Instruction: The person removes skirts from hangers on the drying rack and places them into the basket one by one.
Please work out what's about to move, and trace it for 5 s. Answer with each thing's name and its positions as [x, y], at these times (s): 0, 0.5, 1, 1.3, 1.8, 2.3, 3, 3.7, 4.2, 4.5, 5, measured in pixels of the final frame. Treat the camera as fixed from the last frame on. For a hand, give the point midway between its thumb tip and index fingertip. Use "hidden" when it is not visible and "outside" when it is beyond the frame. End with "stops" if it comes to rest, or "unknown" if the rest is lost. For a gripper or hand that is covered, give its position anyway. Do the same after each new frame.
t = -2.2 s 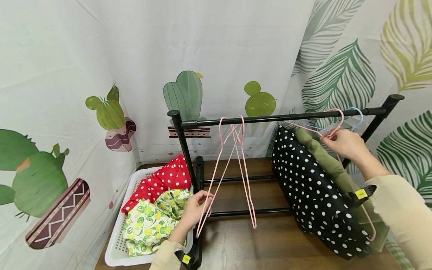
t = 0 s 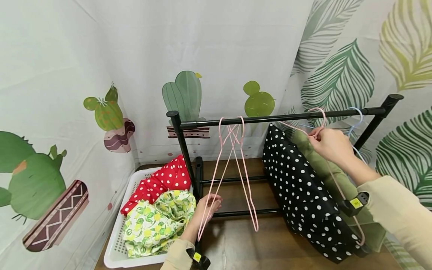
black polka-dot skirt: [304, 194] [299, 195] [295, 196] [293, 196] [289, 198] [282, 198] [277, 200] [273, 201] [271, 200] stops
pink wire hanger: [313, 137] [307, 138] [301, 140] [298, 140] [294, 141] [288, 143] [281, 144] [276, 145] [273, 145] stops
left hand: [222, 201] [222, 200] [224, 200] [226, 198] [228, 198] [229, 198] [234, 196] [240, 195] [245, 195] [245, 197] [240, 197]
right hand: [313, 138] [308, 139] [301, 140] [298, 140] [293, 141] [286, 143] [279, 145] [274, 144] [270, 145] stops

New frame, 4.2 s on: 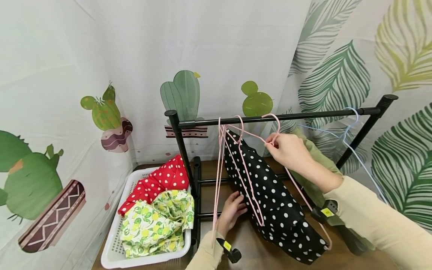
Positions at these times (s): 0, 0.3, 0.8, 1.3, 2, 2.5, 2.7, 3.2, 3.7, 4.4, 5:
black polka-dot skirt: [269, 200] [268, 199] [266, 201] [263, 203] [259, 203] [254, 203] [253, 203] [250, 203] [249, 202] [246, 201] [245, 199]
left hand: [243, 195] [243, 196] [238, 196] [235, 197] [230, 199] [224, 198] [222, 198] [215, 197] [212, 197] [205, 199] [199, 199]

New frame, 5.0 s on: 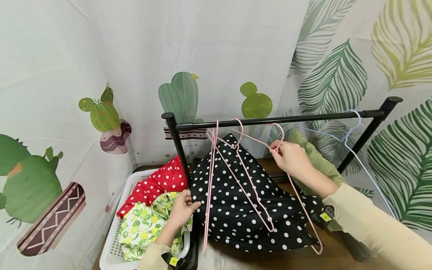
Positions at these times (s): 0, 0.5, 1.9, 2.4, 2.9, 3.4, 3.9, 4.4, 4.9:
pink wire hanger: [211, 183] [211, 183] [211, 183] [211, 183] [211, 183] [211, 183] [211, 183] [195, 181] [189, 176]
left hand: [198, 201] [197, 195] [199, 197] [198, 199] [190, 201] [183, 197] [180, 199] [174, 201] [171, 199]

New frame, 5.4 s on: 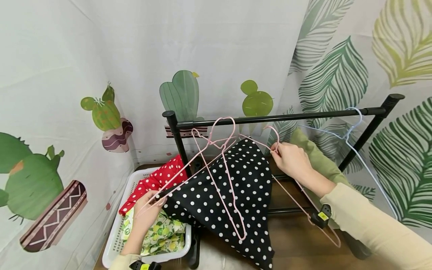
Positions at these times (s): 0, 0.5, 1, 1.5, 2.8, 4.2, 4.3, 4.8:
black polka-dot skirt: [228, 199] [217, 201] [206, 207] [184, 198] [154, 183] [139, 166] [140, 165] [154, 168]
pink wire hanger: [275, 151] [275, 150] [274, 147] [272, 147] [265, 142] [259, 145] stops
pink wire hanger: [188, 170] [183, 168] [212, 180] stops
left hand: [165, 198] [158, 196] [151, 194] [136, 184] [90, 155] [88, 143] [93, 144] [120, 153]
right hand: [274, 152] [275, 150] [273, 146] [272, 147] [262, 141] [258, 145] [257, 145] [255, 144]

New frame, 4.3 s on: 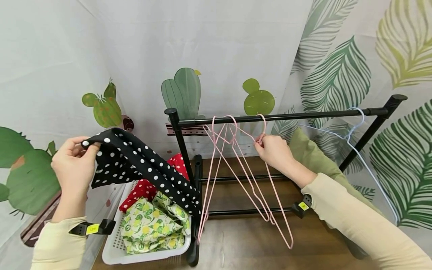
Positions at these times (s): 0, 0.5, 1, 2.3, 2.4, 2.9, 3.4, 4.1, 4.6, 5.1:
black polka-dot skirt: [142, 163] [155, 165] [170, 171] [175, 174] stops
left hand: [95, 141] [121, 150] [149, 176] [173, 187] [174, 187] [173, 186] [169, 184] [169, 184] [171, 184] [173, 185]
right hand: [259, 144] [256, 143] [255, 142] [255, 146] [254, 145] [255, 145] [258, 146] [268, 148] [277, 152] [287, 150]

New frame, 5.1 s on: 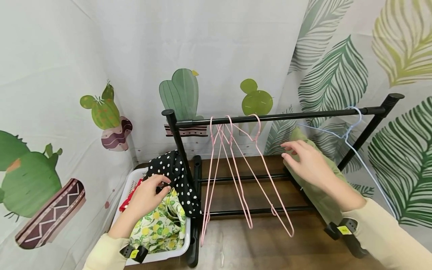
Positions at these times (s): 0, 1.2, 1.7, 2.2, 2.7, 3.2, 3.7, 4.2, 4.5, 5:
left hand: [171, 186] [176, 187] [182, 186] [185, 185] [188, 187] [192, 188] [196, 188] [201, 190] [205, 190] [208, 191]
right hand: [285, 150] [318, 146] [331, 143] [344, 139] [352, 138] [351, 137] [347, 135] [342, 136] stops

